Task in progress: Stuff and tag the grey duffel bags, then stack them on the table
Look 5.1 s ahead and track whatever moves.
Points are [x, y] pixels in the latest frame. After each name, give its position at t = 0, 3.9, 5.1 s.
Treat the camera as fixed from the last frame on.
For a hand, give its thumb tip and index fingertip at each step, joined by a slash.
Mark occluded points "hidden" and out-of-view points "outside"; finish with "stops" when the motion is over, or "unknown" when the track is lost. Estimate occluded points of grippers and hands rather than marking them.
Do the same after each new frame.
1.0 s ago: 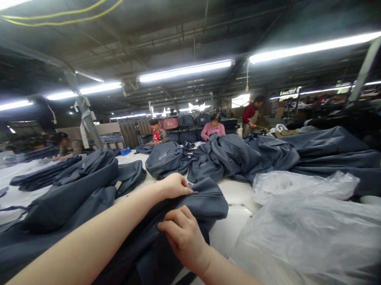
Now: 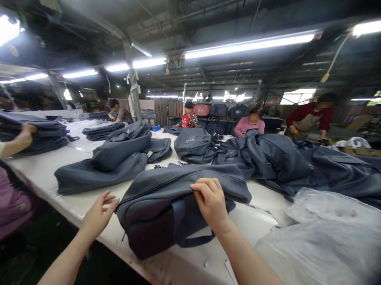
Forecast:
grey duffel bag: [176, 207] hidden [135, 255]
grey shoulder strap: hidden [52, 268] [114, 273]
right hand: [196, 189]/[191, 188] [87, 256]/[94, 256] [128, 257]/[119, 256]

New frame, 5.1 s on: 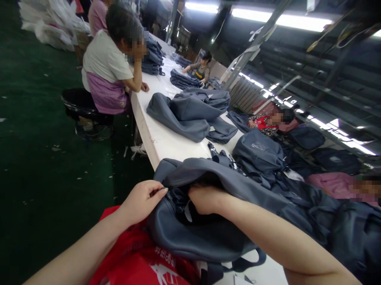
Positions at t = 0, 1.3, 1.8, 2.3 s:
grey duffel bag: [208, 214] [206, 220] [209, 218] [210, 222]
left hand: [167, 190]/[163, 200] [155, 197]/[153, 200] [158, 200]/[152, 203] [152, 200]/[152, 201]
right hand: [195, 204]/[185, 195] [162, 219]/[166, 223] [170, 249]/[170, 244] [163, 215]/[158, 216]

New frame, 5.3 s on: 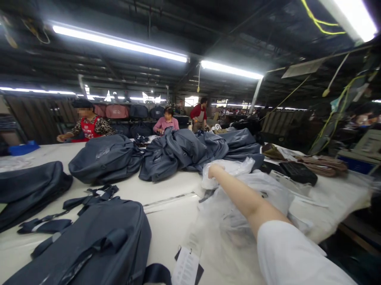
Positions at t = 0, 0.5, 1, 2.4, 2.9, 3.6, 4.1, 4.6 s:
grey duffel bag: [89, 245] [89, 245] [89, 245] [89, 245] outside outside outside outside
white tissue paper: hidden [217, 176] outside hidden hidden hidden hidden hidden

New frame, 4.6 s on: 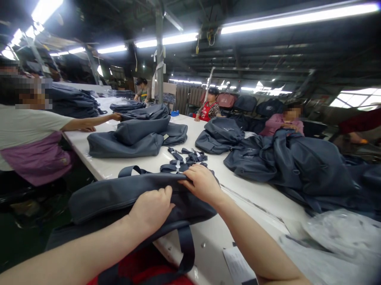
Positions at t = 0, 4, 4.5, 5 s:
grey duffel bag: [137, 207] [182, 175] stops
white tissue paper: hidden [171, 232] [211, 252] [189, 240]
black and white hang tags: [239, 265] [241, 250] [230, 245] [211, 230]
left hand: [171, 201]/[167, 199] [194, 243]/[192, 231] [217, 243]/[221, 239] [200, 213]/[193, 211]
right hand: [180, 181]/[184, 179] [250, 230]/[248, 232] [235, 226]/[230, 227] [245, 230]/[224, 224]

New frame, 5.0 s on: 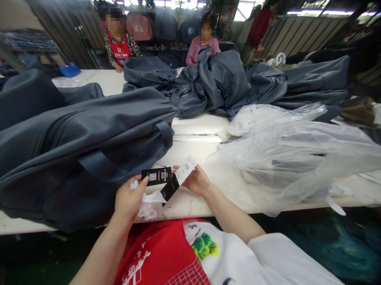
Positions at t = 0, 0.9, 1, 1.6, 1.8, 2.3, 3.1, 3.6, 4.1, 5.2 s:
white tissue paper: [149, 204] [139, 200] [142, 194] [145, 193] [140, 209] [117, 231] [148, 232] [145, 207] [151, 223] [145, 230]
black and white hang tags: [170, 179] [164, 181] [166, 184] [155, 183] [158, 178] [158, 183] [162, 190] [150, 195] [150, 201] [144, 207]
left hand: [148, 177]/[145, 178] [134, 185]/[133, 182] [139, 185]/[136, 181] [142, 181]/[140, 178] [142, 180]/[145, 176] [136, 183]/[130, 207] [150, 203]/[148, 181] [146, 199]/[146, 187] [152, 200]/[149, 192] [138, 212]/[149, 201]
right hand: [192, 161]/[176, 168] [185, 170]/[183, 169] [182, 172]/[178, 170] [157, 194]/[154, 193] [166, 185]/[162, 182] [175, 187]/[171, 181] [159, 197]/[154, 194] [156, 194]/[153, 195] [172, 174]/[172, 181] [152, 205]/[166, 204]

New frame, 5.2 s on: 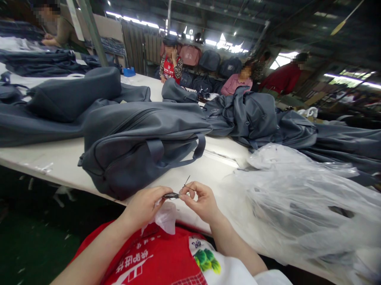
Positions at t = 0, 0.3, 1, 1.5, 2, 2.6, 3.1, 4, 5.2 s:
grey duffel bag: [143, 148] [143, 148] [143, 148] [143, 148] [143, 148] [152, 147] [155, 147] [154, 148] [166, 137]
white tissue paper: [166, 217] [163, 212] [163, 211] [161, 216] [120, 216] [95, 161] [102, 173] [120, 169] [139, 190]
black and white hang tags: [171, 196] [172, 194] [175, 191] [170, 199] [127, 195] [144, 138] [145, 132] hidden hidden
left hand: [164, 198]/[173, 194] [163, 197]/[167, 195] [168, 185]/[173, 179] [172, 189]/[176, 188] [120, 175]/[128, 178] [140, 139]/[146, 127] [142, 145]/[148, 132] [138, 130]/[146, 125] [165, 153]/[166, 138]
right hand: [182, 196]/[193, 200] [183, 192]/[198, 199] [175, 190]/[185, 200] [195, 179]/[184, 169] [151, 171]/[147, 170] [149, 133]/[133, 116] [155, 116]/[150, 122] [168, 156]/[162, 154] unknown

